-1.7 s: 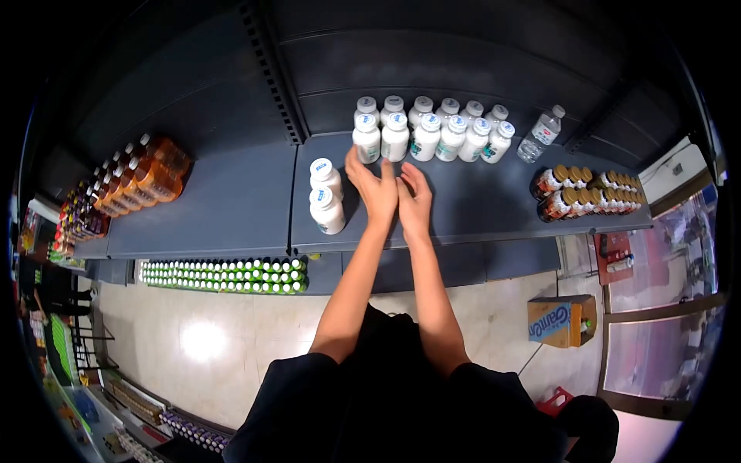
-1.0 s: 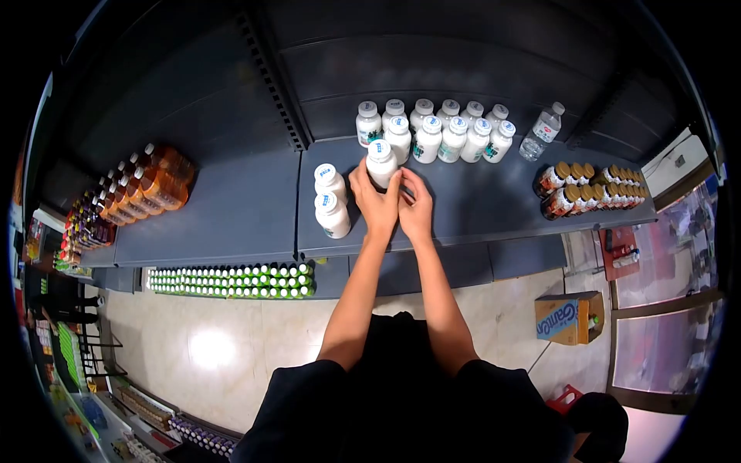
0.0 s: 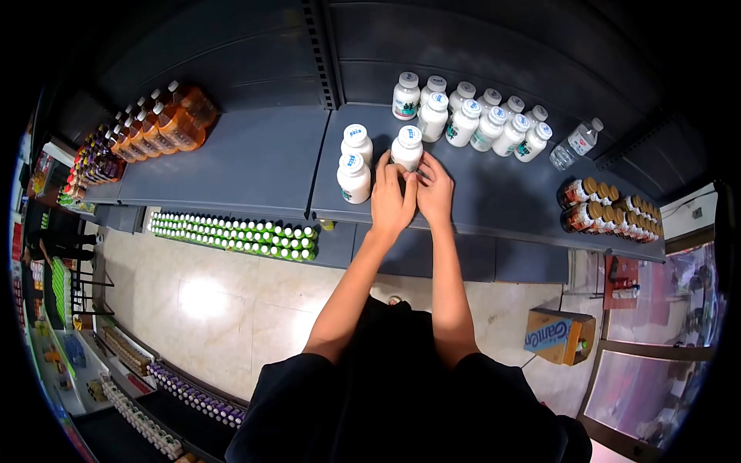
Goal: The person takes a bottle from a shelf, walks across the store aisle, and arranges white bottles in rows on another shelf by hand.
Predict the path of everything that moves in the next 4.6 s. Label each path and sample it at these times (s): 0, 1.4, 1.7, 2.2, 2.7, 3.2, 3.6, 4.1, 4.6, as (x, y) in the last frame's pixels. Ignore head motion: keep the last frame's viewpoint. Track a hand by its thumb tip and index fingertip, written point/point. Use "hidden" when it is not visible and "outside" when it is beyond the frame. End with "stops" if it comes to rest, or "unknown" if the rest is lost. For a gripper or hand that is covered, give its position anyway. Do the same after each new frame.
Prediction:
white bottle with teal label: (406, 149) (391, 149) stops
white bottle with teal label: (433, 118) (433, 118) (433, 118) (433, 118) (433, 118) (429, 119) (424, 123) (449, 134) (408, 184)
left hand: (413, 175)/(404, 170) (410, 200)/(415, 177) (411, 201)/(417, 178) (410, 203)/(418, 181) (423, 195)/(428, 173) (448, 157)/(434, 136) (464, 170)/(438, 140) (479, 206)/(443, 153) (447, 252)/(436, 221)
right hand: (406, 172)/(420, 151) (400, 169)/(407, 145) (398, 171)/(407, 147) (402, 174)/(408, 150) (412, 167)/(418, 147) (435, 98)/(438, 83) (421, 107)/(415, 93) (450, 128)/(461, 105) (407, 186)/(418, 154)

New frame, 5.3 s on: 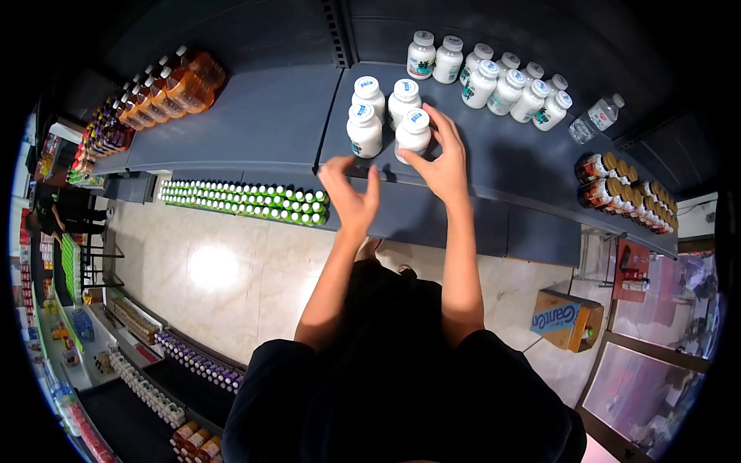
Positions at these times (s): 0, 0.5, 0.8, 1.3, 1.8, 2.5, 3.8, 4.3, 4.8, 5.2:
white bottle with teal label: (412, 135) (410, 137) (399, 136) stops
white bottle with teal label: (479, 86) (479, 86) (479, 86) (479, 86) (479, 86) (473, 84) (436, 109) stops
white bottle with teal label: (420, 57) (420, 57) (420, 57) (420, 57) (420, 57) (420, 57) (420, 57) (419, 58) (437, 50) (496, 103)
left hand: (375, 169)/(352, 156) (371, 157)/(348, 141) (370, 157)/(345, 141) (370, 162)/(337, 141) (478, 161)/(474, 126) (500, 132)/(467, 94) (467, 154)/(446, 122) (472, 162)/(471, 135) (475, 169)/(480, 148) (475, 171)/(479, 158)
right hand: (404, 151)/(426, 107) (397, 166)/(410, 136) (389, 164)/(410, 132) (392, 164)/(412, 128) (482, 86)/(488, 73) (465, 79)/(485, 60) (440, 89)/(454, 73) (413, 42)/(423, 28) (439, 34)/(452, 22) (495, 79)/(514, 73)

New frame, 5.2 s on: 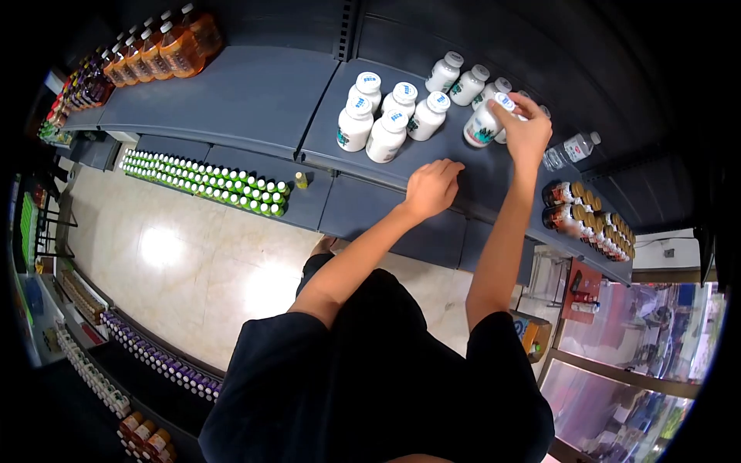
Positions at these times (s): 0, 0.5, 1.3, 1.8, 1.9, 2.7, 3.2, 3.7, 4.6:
white bottle with teal label: (486, 122) (445, 141) (422, 147) stops
white bottle with teal label: (443, 73) (443, 73) (443, 73) (443, 73) (443, 73) (443, 73) (443, 73) (443, 73) (457, 81)
left hand: (454, 180)/(461, 169) (459, 207)/(459, 183) (447, 213)/(454, 189) (444, 206)/(455, 184) (442, 207)/(454, 184) (444, 211)/(456, 187) (455, 207)/(467, 194) (515, 144)/(519, 129) (469, 74)/(465, 58)
right hand: (493, 100)/(510, 97) (449, 131)/(468, 119) (425, 140)/(442, 123) (424, 145)/(445, 127) (424, 145)/(446, 128) (431, 151)/(479, 139) (492, 165)/(490, 153) (489, 157)/(481, 145) (439, 104)/(458, 86)

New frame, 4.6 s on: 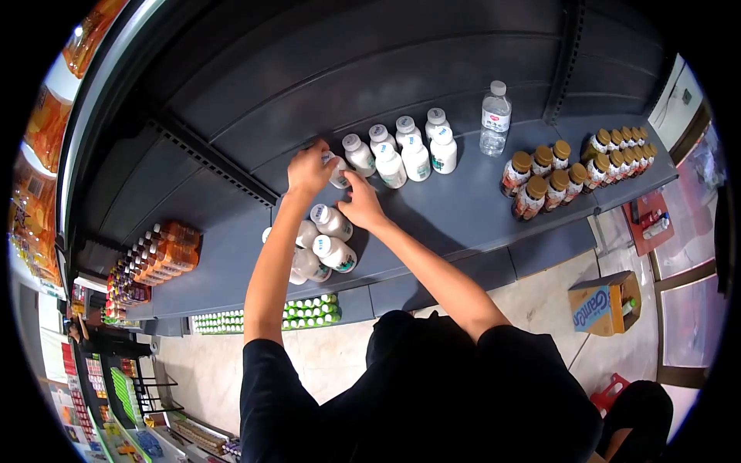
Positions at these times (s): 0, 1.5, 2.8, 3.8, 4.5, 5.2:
white bottle with teal label: (336, 171) (368, 225) stops
white bottle with teal label: (360, 155) (357, 156) (396, 214) (369, 243) (363, 245) (363, 245)
white bottle with teal label: (390, 166) (390, 166) (390, 166) (390, 166) (393, 168) (391, 202)
left hand: (336, 159)/(324, 149) (351, 150)/(341, 129) (393, 216)/(390, 192) (361, 243)/(358, 234) (392, 162)/(383, 142) (390, 203)/(387, 178)
right hand: (336, 203)/(342, 172) (356, 185)/(369, 146) (396, 239)/(405, 207) (372, 263)/(380, 236) (395, 224)/(409, 200) (390, 225)/(408, 201)

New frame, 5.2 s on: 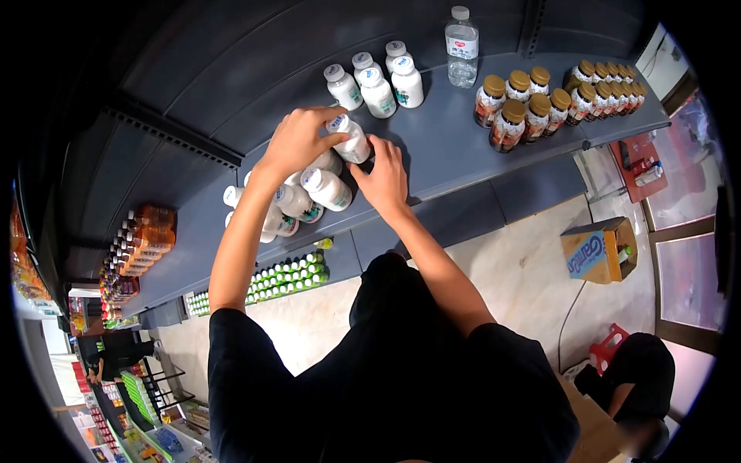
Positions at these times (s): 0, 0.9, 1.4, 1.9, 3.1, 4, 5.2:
white bottle with teal label: (377, 94) (380, 96) (397, 124) (373, 170) (362, 176) stops
white bottle with teal label: (344, 88) (344, 88) (344, 88) (344, 88) (351, 94) (382, 133) (393, 131)
white bottle with teal label: (365, 65) (365, 65) (365, 65) (365, 65) (365, 65) (365, 65) (402, 107)
left hand: (346, 137)/(341, 112) (378, 90)/(377, 66) (396, 124)/(395, 97) (368, 167)/(366, 139) (346, 103)/(353, 83) (377, 108)/(379, 88) (389, 98)/(402, 88)
right hand: (353, 164)/(370, 137) (379, 158)/(399, 126) (387, 154)/(416, 130) (375, 196)/(389, 159) (363, 128)/(374, 104) (376, 152)/(391, 120) (407, 127)/(420, 107)

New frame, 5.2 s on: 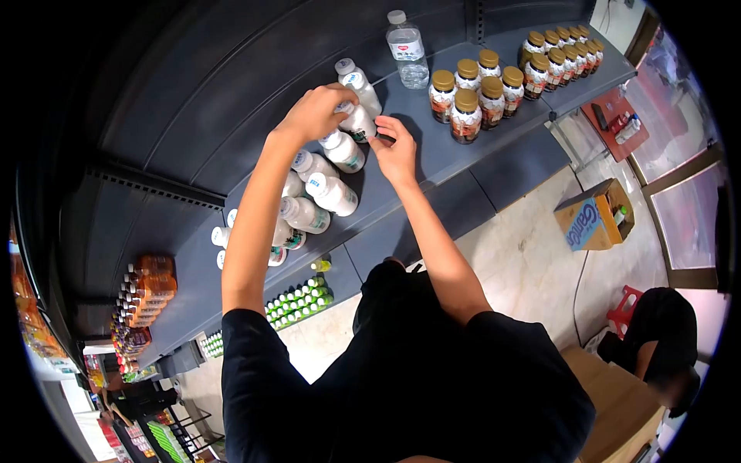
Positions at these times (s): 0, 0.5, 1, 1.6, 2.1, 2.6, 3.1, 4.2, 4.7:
white bottle with teal label: (358, 122) (379, 156) (364, 176) stops
white bottle with teal label: (362, 93) (362, 93) (362, 93) (362, 93) (367, 102) (369, 130) (370, 133) (390, 159) (391, 160)
white bottle with teal label: (346, 71) (346, 71) (346, 71) (348, 70) (355, 74) (359, 85) (389, 100) (369, 129) (377, 131)
left hand: (344, 116)/(354, 104) (371, 151)/(380, 135) (354, 176)/(363, 157) (344, 84)/(342, 65) (345, 74)/(339, 63) (351, 75)/(354, 59) (377, 94)/(392, 77) (368, 128)/(374, 108) (354, 108)/(360, 86)
right hand: (368, 140)/(376, 118) (380, 177)/(386, 143) (371, 198)/(369, 161) (366, 126)/(375, 94) (365, 114)/(378, 93) (373, 140)/(383, 118) (394, 127)/(413, 108) (399, 181)/(401, 149) (399, 182)/(402, 145)

